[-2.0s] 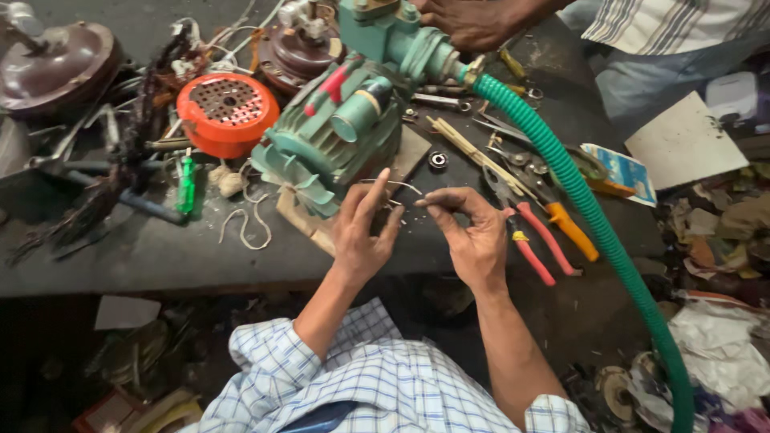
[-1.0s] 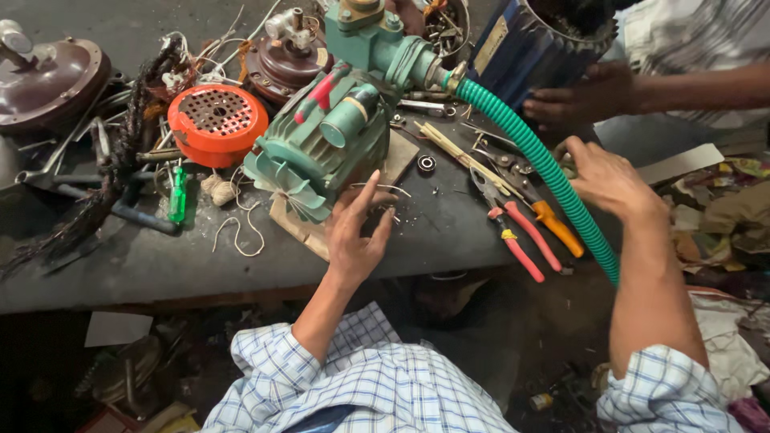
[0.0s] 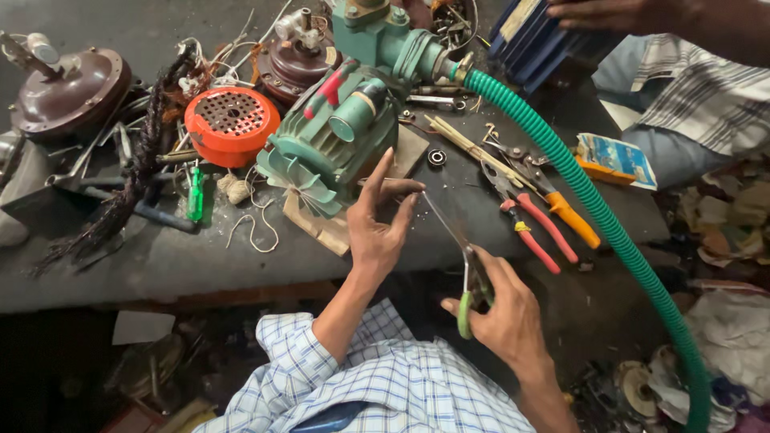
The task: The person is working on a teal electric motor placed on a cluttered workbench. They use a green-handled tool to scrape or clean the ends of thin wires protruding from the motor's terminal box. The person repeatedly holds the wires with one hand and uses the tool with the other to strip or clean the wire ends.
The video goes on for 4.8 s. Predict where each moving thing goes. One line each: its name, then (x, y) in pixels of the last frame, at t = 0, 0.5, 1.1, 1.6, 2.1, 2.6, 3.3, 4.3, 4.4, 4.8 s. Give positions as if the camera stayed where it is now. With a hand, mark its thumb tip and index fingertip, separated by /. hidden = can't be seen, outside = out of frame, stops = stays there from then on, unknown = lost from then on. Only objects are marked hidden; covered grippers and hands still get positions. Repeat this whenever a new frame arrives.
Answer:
green-handled scissors: (466, 255) (443, 241) (445, 234) (460, 234) (492, 259) (457, 243) (440, 227) (453, 232) (478, 233) (503, 293)
left hand: (413, 199)/(387, 150) (415, 204)/(370, 145) (413, 203)/(360, 146) (413, 204)/(357, 147) (401, 207)/(375, 155) (409, 206)/(377, 151) (403, 200)/(368, 148) (404, 199)/(358, 145) (403, 199)/(358, 144) (381, 240)/(358, 192)
right hand: (444, 302)/(472, 246) (434, 271)/(446, 226) (444, 268)/(453, 222) (458, 259)/(468, 219) (463, 289)/(487, 253) (442, 272)/(465, 235) (432, 261)/(448, 223) (452, 251)/(461, 215) (463, 241)/(480, 210) (470, 325)/(486, 271)

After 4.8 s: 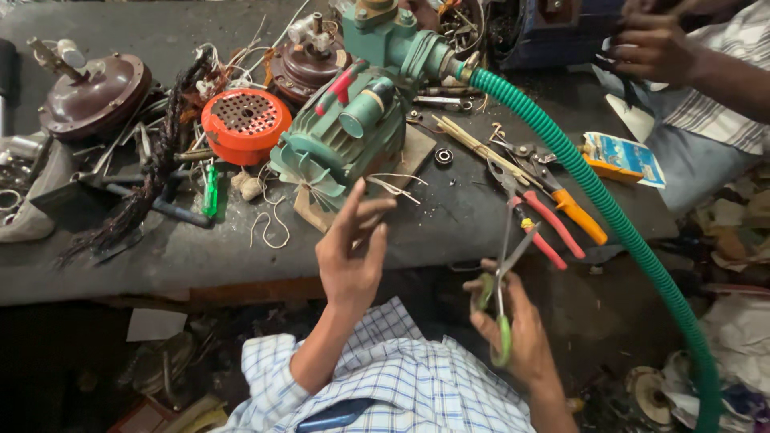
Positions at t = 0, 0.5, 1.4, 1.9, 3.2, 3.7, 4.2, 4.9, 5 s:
green-handled scissors: (500, 279) (465, 310) (461, 305) (508, 295) (411, 189) (436, 216) (413, 183) (415, 184) (421, 183)
left hand: (381, 227)/(359, 179) (477, 327)/(484, 303) (466, 312)/(443, 234) (396, 237)/(364, 190) (394, 219)/(342, 163) (391, 209)/(339, 165) stops
right hand: (469, 313)/(485, 262) (470, 370)/(446, 310) (483, 348)/(478, 306) (491, 318)/(517, 271) (392, 207)/(381, 146) (409, 244)/(409, 136) (397, 211)/(389, 131) (400, 207)/(396, 133) (408, 210)/(405, 137)

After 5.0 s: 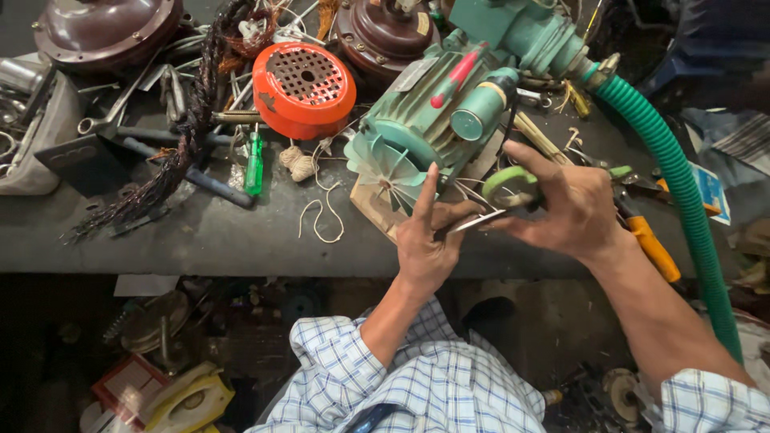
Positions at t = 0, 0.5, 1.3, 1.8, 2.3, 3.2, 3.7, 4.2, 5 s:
green-handled scissors: (520, 198) (614, 239) (533, 286) (511, 264) (499, 264) (613, 250) (522, 204) (557, 203) (560, 244)
left hand: (468, 218)/(426, 164) (474, 218)/(430, 166) (471, 218)/(421, 167) (466, 218)/(417, 167) (466, 219)/(419, 168) (462, 220)/(426, 169) (452, 225)/(416, 167) (459, 215)/(420, 167) (463, 218)/(423, 168)
right hand: (489, 222)/(519, 145) (595, 249)/(621, 211) (514, 279)/(518, 239) (495, 239)/(499, 214) (487, 245)/(492, 219) (585, 254)/(597, 220) (480, 226)/(522, 171) (515, 236)/(554, 163) (512, 242)/(604, 206)

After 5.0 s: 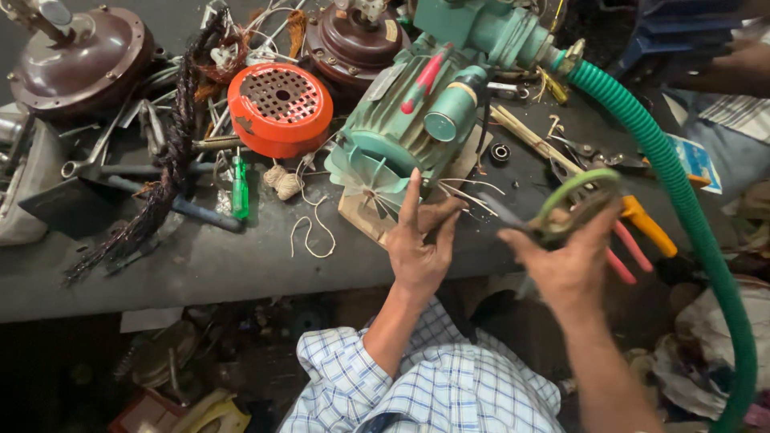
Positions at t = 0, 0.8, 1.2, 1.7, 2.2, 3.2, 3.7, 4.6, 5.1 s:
green-handled scissors: (553, 226) (627, 235) (603, 252) (523, 232) (526, 250) (554, 265) (539, 217) (522, 211) (565, 242)
right hand: (506, 230)/(591, 183) (615, 254)/(663, 182) (574, 246)/(562, 219) (484, 229)/(474, 205) (499, 230)/(497, 208) (556, 248)/(555, 213) (501, 228)/(551, 187) (481, 230)/(527, 167) (504, 252)/(549, 194)

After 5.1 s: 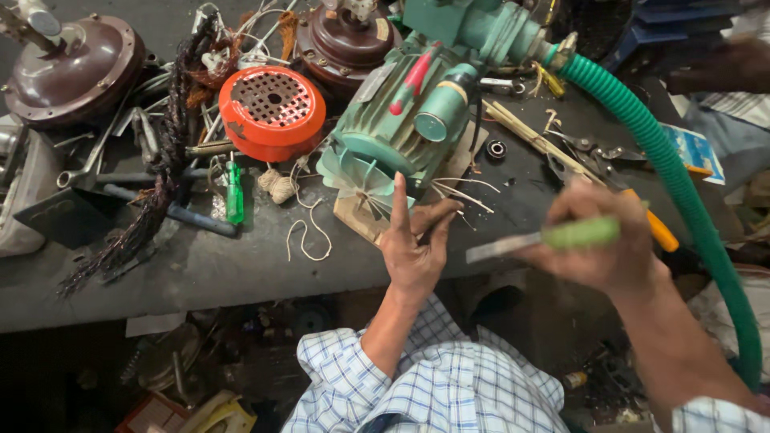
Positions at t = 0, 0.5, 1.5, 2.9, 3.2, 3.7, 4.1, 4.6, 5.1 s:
green-handled scissors: (559, 238) (507, 237) (490, 268) (524, 282) (529, 256) (500, 219) (556, 261) (510, 242) (580, 328)
left hand: (446, 214)/(390, 176) (444, 217)/(384, 179) (447, 219)/(373, 181) (446, 215)/(380, 176) (446, 217)/(392, 175) (443, 217)/(385, 179) (445, 216)/(378, 179) (444, 217)/(374, 182) (454, 226)/(391, 185)
right hand: (500, 249)/(542, 190) (469, 263)/(531, 206) (472, 248)/(474, 210) (538, 290)/(514, 241) (511, 258)/(527, 213) (456, 225)/(536, 169) (489, 278)/(587, 208) (481, 264)/(543, 193) (537, 327)/(622, 282)

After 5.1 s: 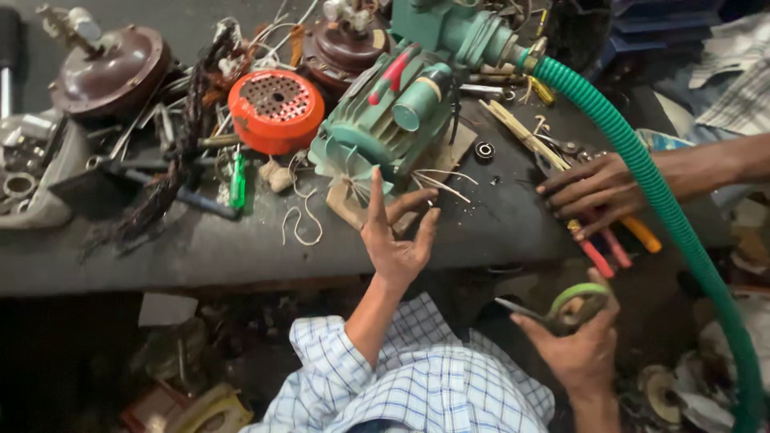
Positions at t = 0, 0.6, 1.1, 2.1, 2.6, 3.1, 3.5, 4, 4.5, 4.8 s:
green-handled scissors: (557, 316) (534, 330) (545, 337) (586, 247) (515, 186) (517, 185) (533, 173) (498, 186) (513, 181) (491, 185)
left hand: (432, 211)/(369, 169) (389, 220)/(349, 180) (396, 230)/(353, 186) (456, 202)/(426, 156) (442, 197)/(419, 150) (446, 201)/(420, 150) (447, 203)/(416, 155) (445, 199)/(410, 154) (448, 200)/(418, 157) (449, 200)/(402, 156)
right hand: (517, 315)/(598, 271) (506, 336)/(556, 279) (518, 340)/(566, 288) (548, 254)/(624, 201) (479, 195)/(560, 112) (480, 196)/(549, 125) (493, 192)/(567, 107) (467, 209)/(501, 139) (485, 208)/(517, 138) (472, 212)/(489, 147)

